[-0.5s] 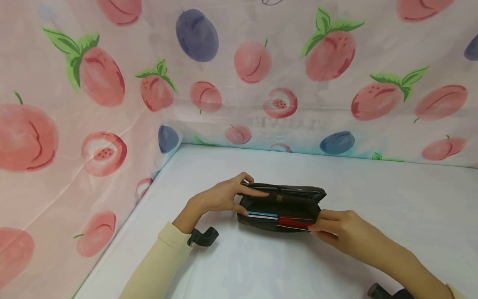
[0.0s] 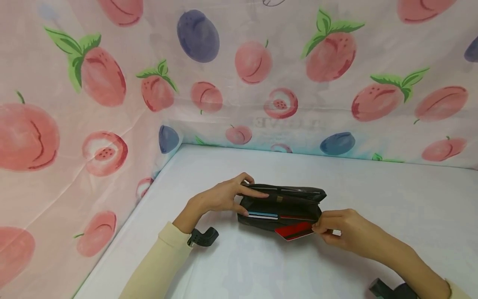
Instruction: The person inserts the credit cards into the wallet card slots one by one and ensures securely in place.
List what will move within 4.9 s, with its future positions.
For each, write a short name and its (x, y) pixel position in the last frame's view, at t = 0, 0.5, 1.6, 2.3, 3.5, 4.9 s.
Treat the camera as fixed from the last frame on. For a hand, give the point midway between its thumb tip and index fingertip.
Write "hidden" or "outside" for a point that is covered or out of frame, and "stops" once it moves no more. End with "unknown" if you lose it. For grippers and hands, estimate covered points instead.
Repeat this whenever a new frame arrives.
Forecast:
red credit card: (295, 231) (300, 228) (300, 224) (299, 222) (299, 219) (297, 216)
right hand: (322, 237) (328, 237) (319, 232) (315, 225) (306, 201) (309, 201)

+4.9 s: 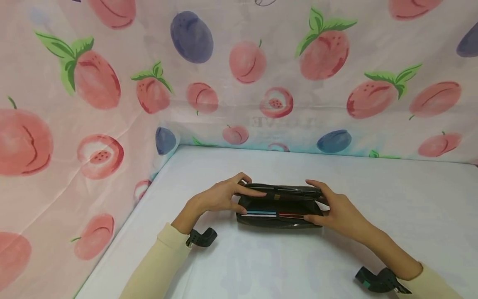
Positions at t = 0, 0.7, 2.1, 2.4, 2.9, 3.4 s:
olive green zip wallet: (279, 206) (279, 206) (282, 182) (286, 196) (285, 195) hidden
left hand: (257, 204) (257, 204) (265, 177) stops
right hand: (305, 200) (306, 200) (310, 177) (315, 182) (317, 175) unknown

